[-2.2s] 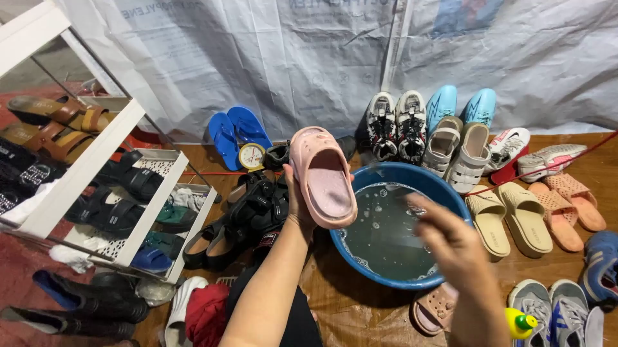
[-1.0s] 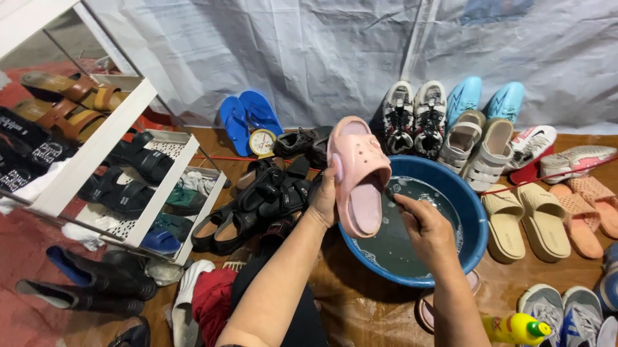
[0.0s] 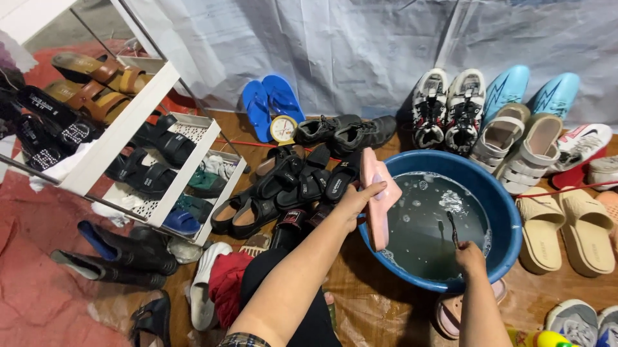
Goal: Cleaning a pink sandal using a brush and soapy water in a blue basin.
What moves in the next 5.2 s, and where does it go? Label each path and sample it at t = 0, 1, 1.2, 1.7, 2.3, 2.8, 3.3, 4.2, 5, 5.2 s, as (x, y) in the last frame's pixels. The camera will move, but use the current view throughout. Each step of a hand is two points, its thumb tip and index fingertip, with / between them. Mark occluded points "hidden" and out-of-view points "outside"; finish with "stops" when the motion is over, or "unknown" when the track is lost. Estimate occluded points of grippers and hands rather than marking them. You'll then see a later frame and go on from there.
pink slide sandal: (379, 197) (394, 203) (395, 196) (401, 194) (407, 189) (404, 187) (413, 189) (415, 183) (417, 186) (435, 210)
black toothbrush: (454, 231) (442, 196) (427, 194) (425, 192) (445, 198) (448, 208) (456, 202) (451, 196) (451, 212) (472, 212)
left hand: (389, 182)/(361, 183) (402, 197)/(388, 184) (398, 188)/(387, 176) (405, 196)/(398, 174) (424, 192)/(391, 163) (413, 192)/(397, 167) (413, 214)/(404, 183) (421, 212)/(391, 159) (422, 211)/(404, 163) (399, 171)/(394, 175)
right hand: (455, 250)/(458, 248) (447, 208)/(448, 198) (444, 215)/(445, 206) (441, 215)/(442, 206) (456, 218)/(457, 212) (455, 224)/(456, 216) (463, 217)/(463, 210) (457, 211)/(459, 204) (458, 221)/(457, 218) (461, 226)/(460, 222)

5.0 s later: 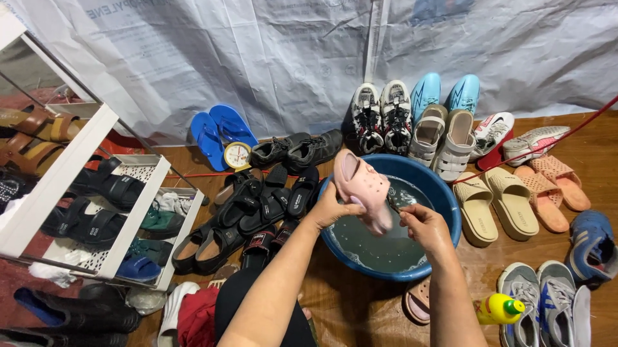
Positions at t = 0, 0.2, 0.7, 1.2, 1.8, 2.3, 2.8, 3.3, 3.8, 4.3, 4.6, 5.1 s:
pink slide sandal: (363, 190) (382, 209) (372, 223) (343, 197) (344, 196) (350, 200) (346, 189) (345, 192) (342, 189) (350, 187) (345, 187) (337, 190)
black toothbrush: (396, 208) (412, 205) (403, 222) (399, 248) (383, 203) (359, 191) (369, 212) (402, 203) (400, 219) (383, 195) (392, 197) (392, 208)
left hand: (370, 211)/(349, 172) (344, 178)/(342, 183) (344, 207)/(342, 200) (324, 201)/(317, 195) (332, 200)/(320, 192) (334, 199)/(326, 193) (324, 191)/(318, 187) (326, 199)/(317, 194) (320, 193)/(312, 185) (328, 193)/(324, 184) (323, 194)/(320, 185) (323, 196)/(312, 189)
right hand: (403, 215)/(401, 212) (405, 219)/(405, 215) (402, 230)/(397, 220) (414, 251)/(413, 253) (394, 222)/(387, 205) (385, 212)/(372, 199) (399, 229)/(384, 220) (408, 218)/(403, 203) (408, 232)/(403, 221) (393, 220)/(388, 202) (405, 220)/(401, 208) (410, 230)/(404, 219)

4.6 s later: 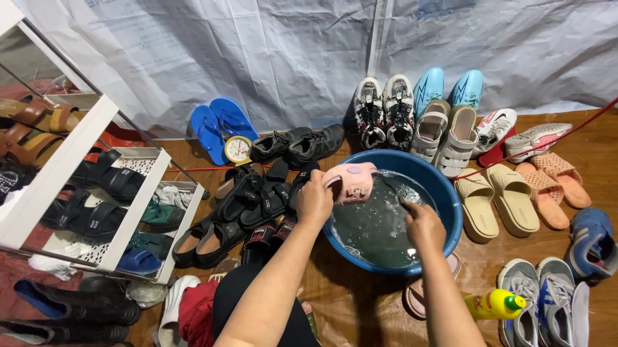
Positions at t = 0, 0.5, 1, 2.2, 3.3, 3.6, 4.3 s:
black toothbrush: (396, 193) (395, 204) (388, 192) (395, 194) (362, 196) (389, 188) (390, 187)
right hand: (408, 216)/(405, 204) (413, 226)/(407, 215) (407, 220)/(400, 202) (411, 217)/(403, 203) (379, 218)/(373, 205) (398, 214)/(396, 199) (396, 213)/(397, 199)

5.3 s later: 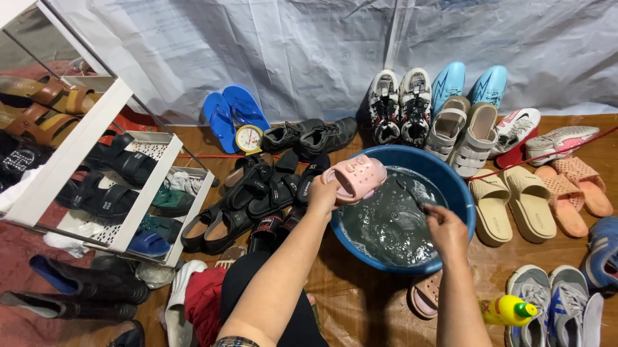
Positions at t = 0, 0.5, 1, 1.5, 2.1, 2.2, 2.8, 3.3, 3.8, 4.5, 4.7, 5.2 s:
black toothbrush: (418, 202) (383, 192) (391, 190) (403, 187) (417, 242) (410, 239) (374, 192) (400, 181) (395, 186) (402, 239) (401, 196) (403, 185)
left hand: (339, 184)/(329, 178) (340, 185)/(332, 179) (346, 183)/(340, 177) (341, 188)/(343, 176) (334, 182)/(335, 171) (333, 183)/(331, 173) (340, 185)/(335, 177) (343, 187)/(346, 173) (340, 186)/(343, 170) (332, 187)/(342, 172) (331, 185)/(340, 171) (335, 188)/(346, 174)
right hand: (429, 221)/(427, 209) (399, 215)/(393, 201) (409, 215)/(404, 202) (414, 212)/(409, 199) (427, 245)/(427, 250) (417, 245)/(416, 249) (398, 216)/(391, 198) (419, 211)/(414, 194) (411, 212)/(405, 196) (412, 241)/(412, 248) (417, 219)/(415, 206) (415, 210)/(412, 197)

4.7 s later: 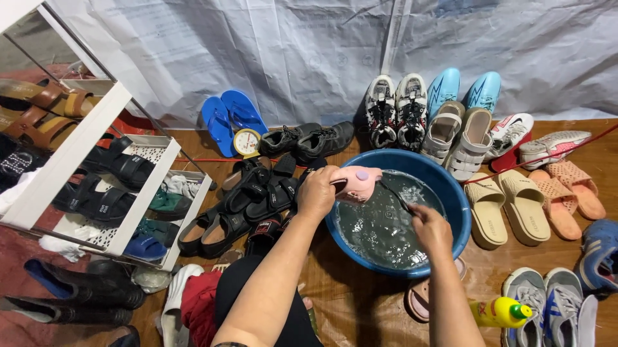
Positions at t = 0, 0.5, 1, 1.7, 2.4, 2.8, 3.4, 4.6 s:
pink slide sandal: (354, 183) (363, 185) (366, 182) (411, 191) (418, 191) (400, 183) (360, 180) (356, 172)
black toothbrush: (398, 198) (400, 186) (414, 190) (438, 204) (449, 200) (427, 192) (430, 205) (394, 186)
left hand: (328, 187)/(338, 173) (332, 190)/(343, 176) (334, 189)/(346, 172) (354, 228)/(349, 205) (383, 244)/(374, 233) (380, 196)/(369, 178) (357, 186)/(350, 177) (349, 174)/(345, 173)
right hand: (414, 220)/(412, 207) (412, 211)/(409, 198) (421, 214)/(421, 201) (417, 202)/(426, 209) (425, 204)/(433, 210) (401, 196)/(409, 203) (431, 221)/(432, 214) (402, 217)/(399, 196)

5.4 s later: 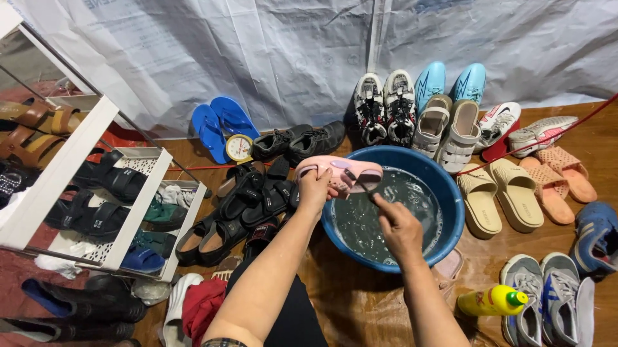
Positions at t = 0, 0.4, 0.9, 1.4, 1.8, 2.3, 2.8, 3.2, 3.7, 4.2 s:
pink slide sandal: (340, 173) (341, 173) (337, 171) (343, 172) (344, 173) (346, 182) (347, 175) (344, 181) (367, 186) (392, 188)
black toothbrush: (363, 187) (358, 188) (354, 185) (376, 182) (383, 183) (353, 182) (374, 183) (385, 180) (348, 194) (359, 192)
left hand: (329, 170)/(328, 175) (332, 170)/(331, 172) (325, 166)/(331, 175) (332, 168)/(335, 176) (330, 171)/(334, 178) (347, 187)/(348, 191) (340, 175)/(342, 177) (351, 187)/(341, 180) (360, 187)/(355, 192) (367, 198)/(362, 195)
right hand: (382, 215)/(376, 196) (376, 219)/(369, 198) (372, 218)/(366, 197) (387, 213)/(383, 194) (390, 214)/(391, 196) (366, 213)/(361, 193) (382, 215)/(381, 194) (391, 206)/(390, 196) (376, 204)/(378, 211) (390, 200)/(397, 197)

